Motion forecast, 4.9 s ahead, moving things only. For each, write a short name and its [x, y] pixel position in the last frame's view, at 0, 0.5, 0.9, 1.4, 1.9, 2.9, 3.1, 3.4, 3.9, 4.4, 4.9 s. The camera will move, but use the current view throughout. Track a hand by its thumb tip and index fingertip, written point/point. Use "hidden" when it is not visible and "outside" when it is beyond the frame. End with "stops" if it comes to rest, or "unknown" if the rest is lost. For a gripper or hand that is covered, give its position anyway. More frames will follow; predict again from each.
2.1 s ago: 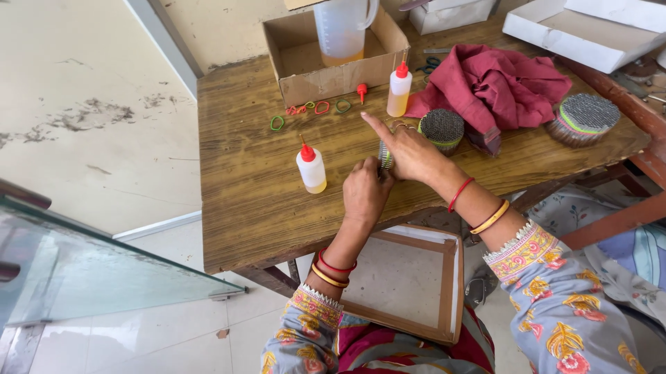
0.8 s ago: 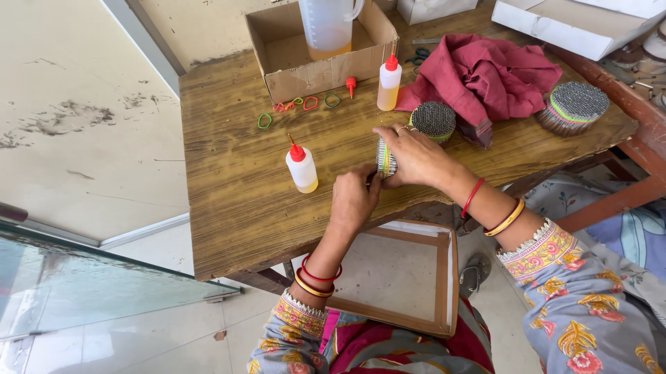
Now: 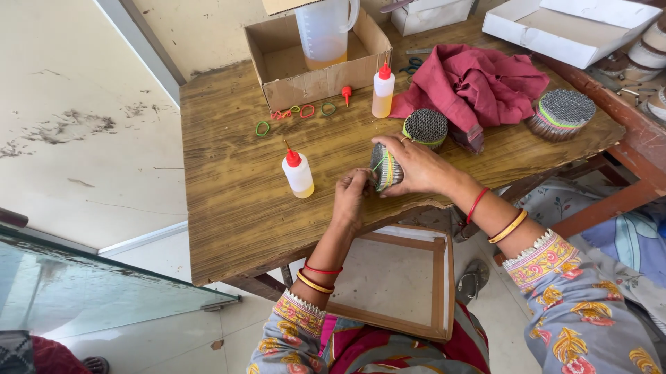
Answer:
large bundle of metal-ferruled brush tips: [387, 167] [384, 174] [389, 167] [398, 150] [384, 158] [383, 165] [384, 165] [384, 160] [382, 155] [383, 158] [383, 165]
yellow rubber band: hidden hidden hidden hidden hidden [387, 165] [363, 143] [353, 188] stops
bright green rubber band: [379, 163] [373, 153] [370, 145] [389, 127] [378, 129] [375, 140] [375, 142] hidden hidden hidden [370, 151]
left hand: [364, 169]/[373, 177] [366, 149]/[365, 159] [355, 135]/[359, 142] [390, 172]/[383, 159] [381, 174]/[376, 172] [364, 137]/[362, 139] [355, 134]/[355, 132] [343, 149]/[347, 137] [378, 165]/[375, 163] [376, 163]/[374, 162] [365, 161]/[367, 164]
right hand: [384, 196]/[375, 139] [387, 204]/[370, 143] [395, 194]/[386, 142] [393, 182]/[394, 122] [383, 183]/[373, 130] [388, 194]/[369, 134] [389, 194]/[374, 123] [386, 186]/[377, 124] [383, 182]/[371, 114] [381, 183]/[380, 127] [381, 194]/[377, 134]

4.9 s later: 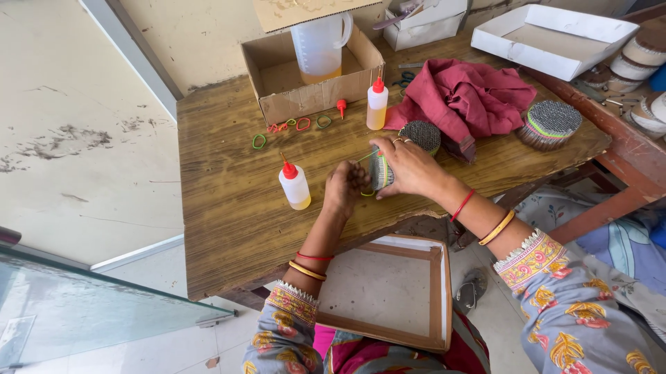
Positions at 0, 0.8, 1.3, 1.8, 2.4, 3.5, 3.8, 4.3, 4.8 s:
large bundle of metal-ferruled brush tips: [382, 169] [380, 166] [380, 163] [378, 169] [378, 167] [372, 170] [374, 172] [372, 169] [366, 165]
bright green rubber band: [368, 156] [374, 143] [372, 148] [371, 154] [368, 152] [362, 155] [364, 155] [347, 149] [333, 144]
tangled orange and yellow rubber bands: hidden hidden hidden hidden hidden [364, 163] [360, 159] [354, 152] [348, 146]
left hand: [364, 166]/[365, 169] [352, 158]/[355, 152] [375, 172]/[370, 166] [363, 174]/[368, 180] [360, 159]/[366, 162] [347, 161]/[354, 168] [356, 166]/[351, 169] [360, 154]/[364, 161] [339, 147]/[345, 156]
right hand: [379, 199]/[375, 139] [380, 197]/[375, 134] [380, 185]/[371, 136] [379, 194]/[363, 143] [380, 192]/[363, 136] [372, 200]/[361, 142] [375, 197]/[362, 143] [374, 202]/[364, 139] [378, 194]/[358, 140]

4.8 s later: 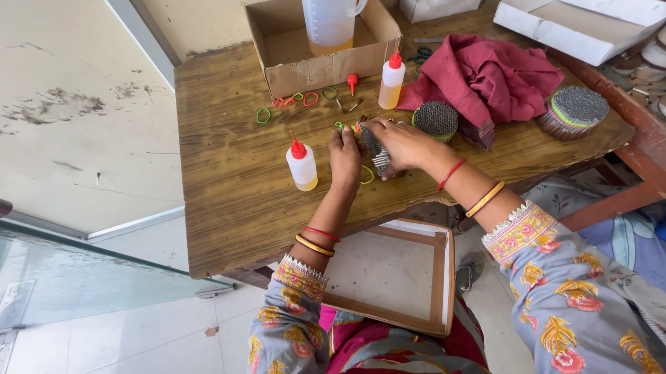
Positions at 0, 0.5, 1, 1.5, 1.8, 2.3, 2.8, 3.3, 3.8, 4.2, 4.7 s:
bright green rubber band: [340, 126] [255, 172] [231, 194] stops
tangled orange and yellow rubber bands: [356, 128] [264, 190] [244, 203] stops
handful of metal-ferruled brush tips: hidden hidden hidden hidden hidden hidden hidden [423, 142] [379, 269] stops
left hand: [347, 129]/[353, 138] [250, 183]/[251, 190] [348, 204]/[356, 177] [359, 158]/[353, 141] [361, 131]/[367, 119] [374, 158]/[359, 139] [377, 318]/[378, 292] [402, 309]/[400, 279] [372, 254]/[374, 245] [389, 273]/[390, 257] [395, 275]/[394, 264]
right hand: [386, 180]/[367, 122] [385, 178]/[366, 103] [394, 146]/[411, 106] [383, 176]/[408, 125] [410, 133]/[414, 107] [386, 164]/[390, 121] [384, 167]/[385, 139] [407, 152]/[406, 146] [381, 286]/[378, 244] [377, 303]/[368, 247] [379, 300]/[374, 256]

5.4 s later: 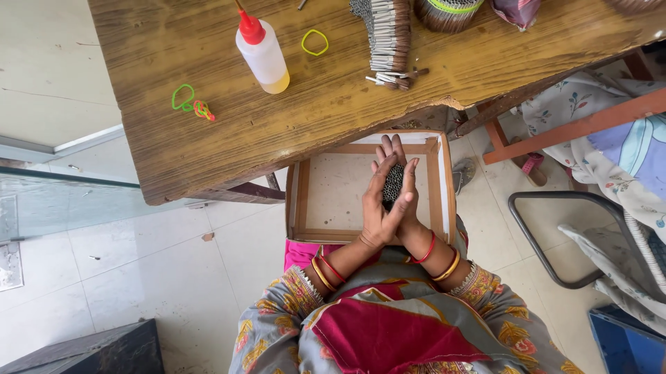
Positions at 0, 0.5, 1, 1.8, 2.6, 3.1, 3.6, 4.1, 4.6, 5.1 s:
left hand: [402, 188]/[390, 157] [396, 177]/[394, 153] [385, 165]/[382, 146] [381, 171]/[378, 151] [379, 165]/[375, 145] [376, 166]/[375, 149] [383, 164]/[375, 142] [373, 162]/[368, 140] [374, 156]/[371, 145] [372, 159]/[367, 141]
right hand: [417, 162]/[393, 138] [404, 165]/[392, 149] [390, 167]/[379, 152] [390, 165]/[378, 150] [386, 165]/[372, 154] [386, 159]/[372, 146] [392, 156]/[377, 143] [384, 157]/[368, 146] [386, 160]/[373, 146] [382, 159]/[369, 150]

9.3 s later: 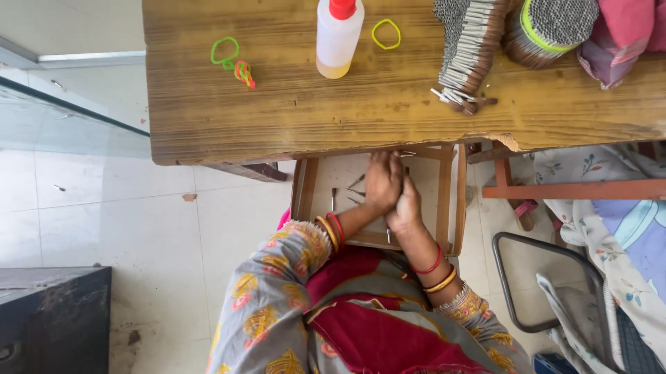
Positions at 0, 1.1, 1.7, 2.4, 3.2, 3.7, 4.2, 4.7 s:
shallow taped cardboard tray: [378, 195] [378, 195] [422, 179] [408, 169] [408, 175] [401, 183] [384, 194] [390, 198]
left hand: [402, 164]/[402, 147] [364, 146]/[373, 144] [398, 233]/[409, 227] [413, 238]/[413, 228] [399, 229]/[404, 223] [404, 251]/[401, 239] [416, 249]/[423, 228] [444, 197]/[453, 173]
right hand: [409, 164]/[396, 148] [433, 224]/[432, 220] [431, 261]/[432, 254] [448, 247]/[455, 227] [420, 261]/[423, 249] [445, 226]/[441, 206] [469, 76]/[502, 18] [475, 79]/[490, 40]

